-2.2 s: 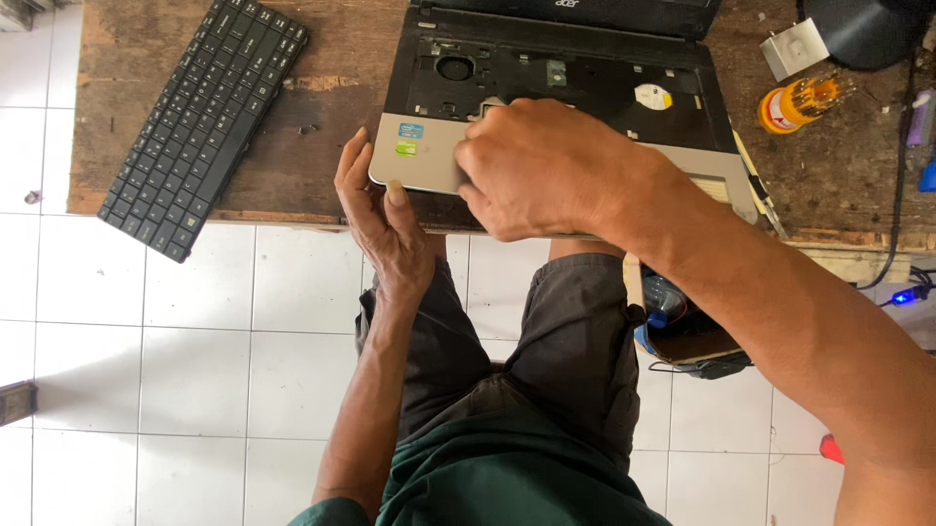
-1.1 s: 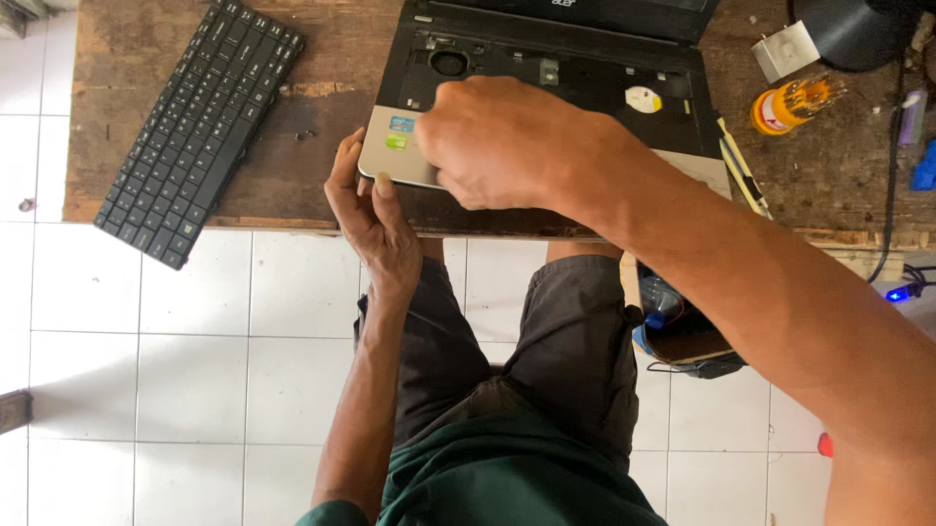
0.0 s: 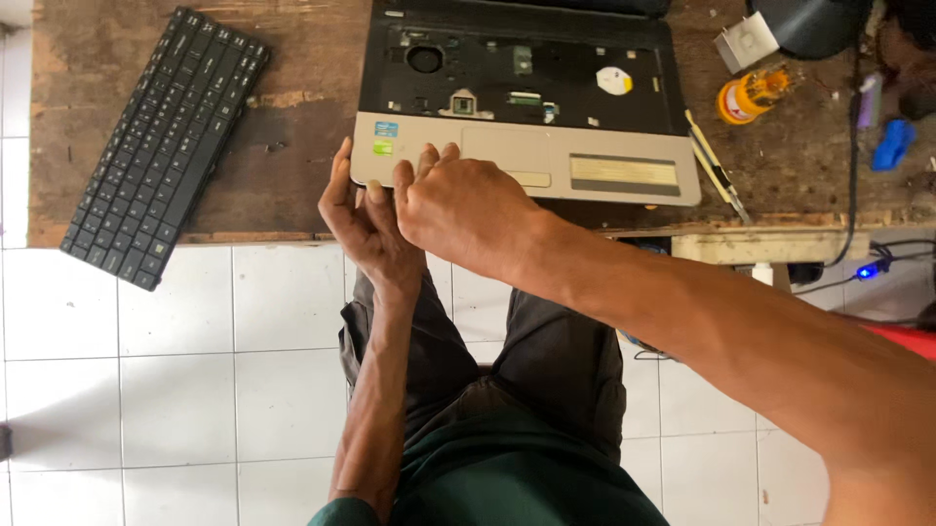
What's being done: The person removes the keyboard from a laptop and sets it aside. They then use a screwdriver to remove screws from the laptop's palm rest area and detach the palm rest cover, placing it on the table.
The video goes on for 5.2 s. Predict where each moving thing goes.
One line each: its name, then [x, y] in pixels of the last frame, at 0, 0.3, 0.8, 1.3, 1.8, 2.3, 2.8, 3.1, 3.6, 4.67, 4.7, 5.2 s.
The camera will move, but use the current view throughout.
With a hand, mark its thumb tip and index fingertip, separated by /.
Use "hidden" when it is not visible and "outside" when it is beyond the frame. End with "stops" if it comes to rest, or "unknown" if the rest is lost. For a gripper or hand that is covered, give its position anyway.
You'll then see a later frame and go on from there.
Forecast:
open Acer laptop: [522, 73] [519, 65] [513, 60] [478, 88] [466, 103] [457, 104] [456, 102] [455, 101] [455, 105] [459, 141] stops
red and yellow screwdriver: hidden hidden hidden [668, 153] [668, 153] [668, 153] [658, 126] [651, 118] [667, 168] [585, 260] [583, 259] [571, 251]
left hand: [373, 192]/[344, 164] [357, 179]/[330, 153] [325, 151]/[305, 124] [415, 225]/[356, 194] [428, 248]/[345, 208] [534, 249]/[548, 218] [529, 246]/[542, 221] [539, 245]/[544, 233] [328, 109]/[281, 62] [333, 167]/[291, 152] [333, 168]/[291, 151] [267, 175]/[278, 149]
right hand: [439, 186]/[422, 173] [444, 177]/[405, 163] [641, 164]/[664, 129] [531, 263]/[567, 212] [524, 279]/[539, 241] [610, 187]/[623, 156] [641, 178]/[657, 146] [644, 169]/[653, 148] [685, 200]/[695, 170] [570, 262]/[589, 246] [570, 263]/[589, 246] [577, 267]/[582, 261]

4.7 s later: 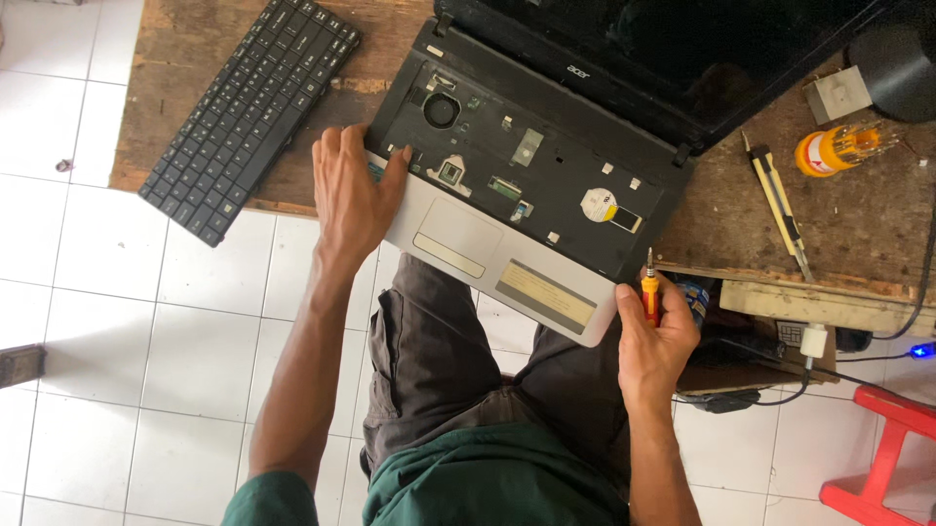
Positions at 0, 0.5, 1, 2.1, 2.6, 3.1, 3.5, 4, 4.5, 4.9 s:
open Acer laptop: [532, 150] [533, 149] [533, 153] [559, 166] stops
red and yellow screwdriver: [651, 289] [637, 279] [651, 284] [710, 284] [739, 288] [741, 311] [729, 315] [744, 321] [752, 329] [766, 335]
left hand: [406, 158]/[369, 136] [344, 156]/[359, 132] [358, 157]/[357, 134] [347, 116]/[340, 117] [604, 356]/[634, 287] [637, 350]/[682, 296] [641, 344]/[679, 287] [641, 349]/[679, 286] [625, 322]/[669, 275] [615, 323]/[669, 289]
right hand: [620, 289]/[642, 276] [626, 294]/[631, 289] [637, 296]/[642, 298] [677, 296]/[687, 294] [681, 294]/[681, 295] [666, 313]/[674, 315] [662, 318]/[671, 317] [661, 314]/[666, 311] [663, 296]/[666, 275] [663, 289]/[675, 259]

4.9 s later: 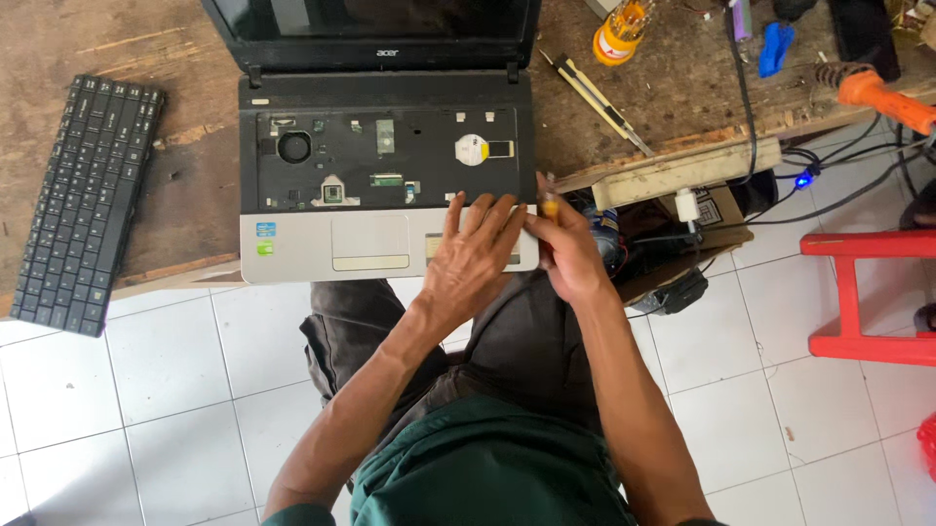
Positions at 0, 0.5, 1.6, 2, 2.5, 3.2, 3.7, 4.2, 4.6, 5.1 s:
open Acer laptop: [389, 143] [390, 143] [386, 125] stops
red and yellow screwdriver: [550, 207] [545, 195] [533, 204] [550, 188] [459, 119] [415, 93] [413, 73] [491, 86] [406, 128] [474, 155]
left hand: [499, 262]/[524, 211] [252, 202]/[234, 187] [243, 158]/[241, 143] [383, 182]/[366, 136] [443, 201]/[413, 157] [483, 279]/[455, 194] [480, 275]/[446, 194] [482, 276]/[454, 195] [480, 278]/[453, 192] [431, 180]/[431, 168]
right hand: [526, 214]/[528, 184] [509, 212]/[516, 179] [509, 199]/[525, 171] [528, 191]/[546, 168] [438, 141]/[431, 92] [404, 104]/[408, 108] [403, 92]/[429, 100] [460, 97]/[457, 96] [417, 134]/[409, 118] [431, 166]/[432, 170]

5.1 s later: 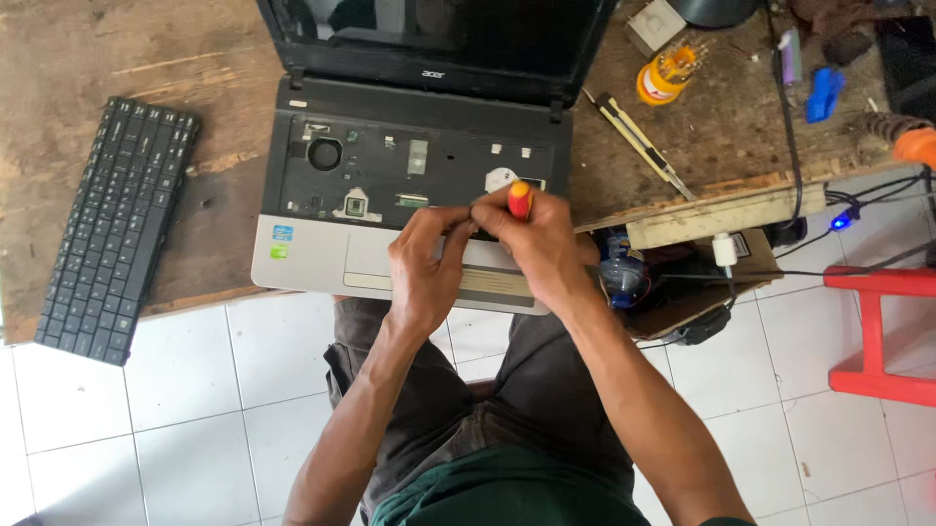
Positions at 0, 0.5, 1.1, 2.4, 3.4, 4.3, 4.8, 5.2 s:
open Acer laptop: [421, 159] [421, 159] [421, 159] [422, 161] [414, 161] [385, 105] [381, 99] [376, 112]
red and yellow screwdriver: [518, 200] [572, 262] [586, 265] [588, 171] [589, 214] [558, 200] [577, 182] [587, 172]
left hand: [472, 223]/[473, 212] [502, 267]/[508, 258] [510, 270]/[523, 266] [543, 326]/[520, 244] [543, 332]/[540, 261] [501, 247]/[476, 211] [489, 240]/[457, 170] [469, 263]/[398, 194]
right hand: [473, 210]/[473, 213] [556, 258]/[550, 252] [564, 266]/[562, 253] [548, 167]/[546, 163] [553, 229]/[560, 177] [512, 214]/[514, 177] [572, 201]/[576, 167] [580, 184]/[592, 164]

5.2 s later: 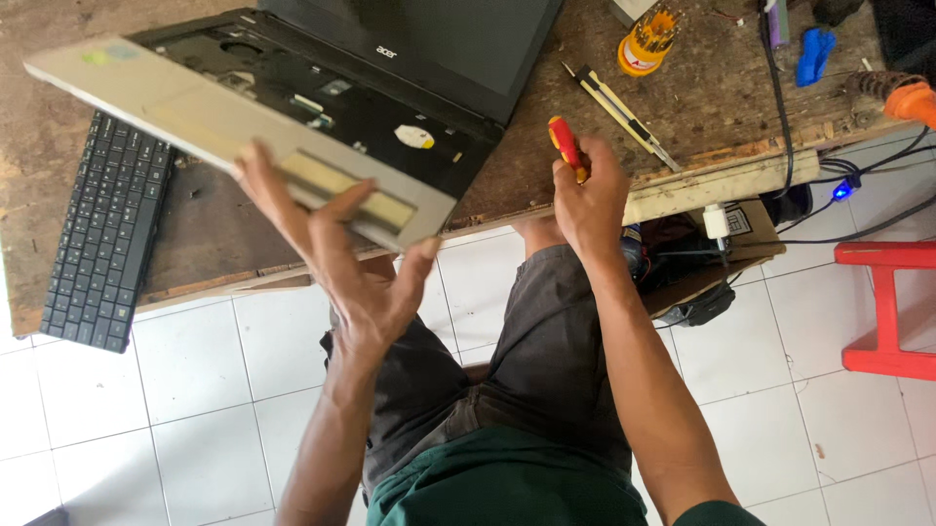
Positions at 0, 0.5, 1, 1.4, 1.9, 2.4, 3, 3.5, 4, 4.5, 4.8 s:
open Acer laptop: [339, 92] [335, 106] [356, 70] [353, 71] [352, 77] [352, 78] [354, 78] [348, 81] [342, 87] stops
red and yellow screwdriver: [567, 149] [558, 65] [545, 108] [557, 110] [560, 120] stops
left hand: [434, 236]/[362, 171] [364, 234]/[210, 214] [330, 204]/[364, 186] [379, 204]/[368, 183] [398, 221]/[396, 213] [400, 223]/[403, 226] [404, 218]/[407, 231] [393, 233]/[386, 235] [408, 263]/[374, 241] [406, 261]/[366, 241] [396, 259]/[366, 238]
right hand: [561, 162]/[573, 141] [519, 73]/[536, 83] [525, 118]/[533, 122] [561, 136]/[578, 93] [467, 197]/[469, 167] [456, 203]/[456, 175] [449, 204]/[456, 175] [437, 217]/[449, 182] [432, 225]/[448, 180] [431, 224]/[443, 185] [430, 224]/[441, 185]

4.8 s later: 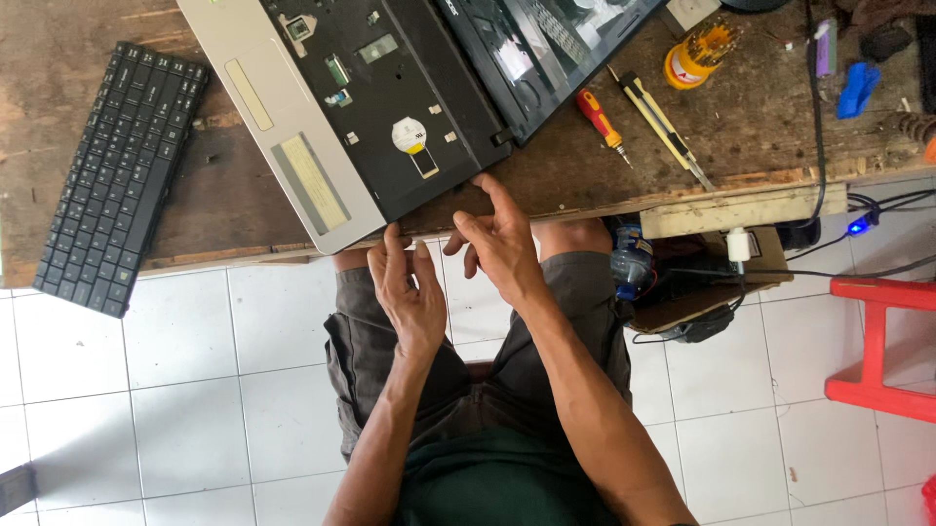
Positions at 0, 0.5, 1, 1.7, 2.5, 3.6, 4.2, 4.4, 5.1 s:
open Acer laptop: [383, 61] [383, 61] [383, 61] [383, 61] [383, 61] [383, 61] [383, 62] [407, 69] [415, 70]
silver optical disc drive: hidden hidden hidden hidden [435, 218] [140, 213] [17, 163] [24, 159] [23, 146]
left hand: [417, 248]/[389, 223] [428, 245]/[433, 232] [383, 246]/[375, 232] [396, 248]/[375, 228] [374, 264]/[377, 254] [91, 269]/[102, 278] outside [0, 181]/outside outside/[3, 192]
right hand: [458, 216]/[471, 177] [442, 226]/[441, 205] [440, 234]/[458, 185] [441, 237]/[459, 183] [469, 248]/[458, 248] [520, 216]/[554, 179] [537, 123]/[530, 106] [572, 122]/[569, 113] [643, 133]/[662, 108]

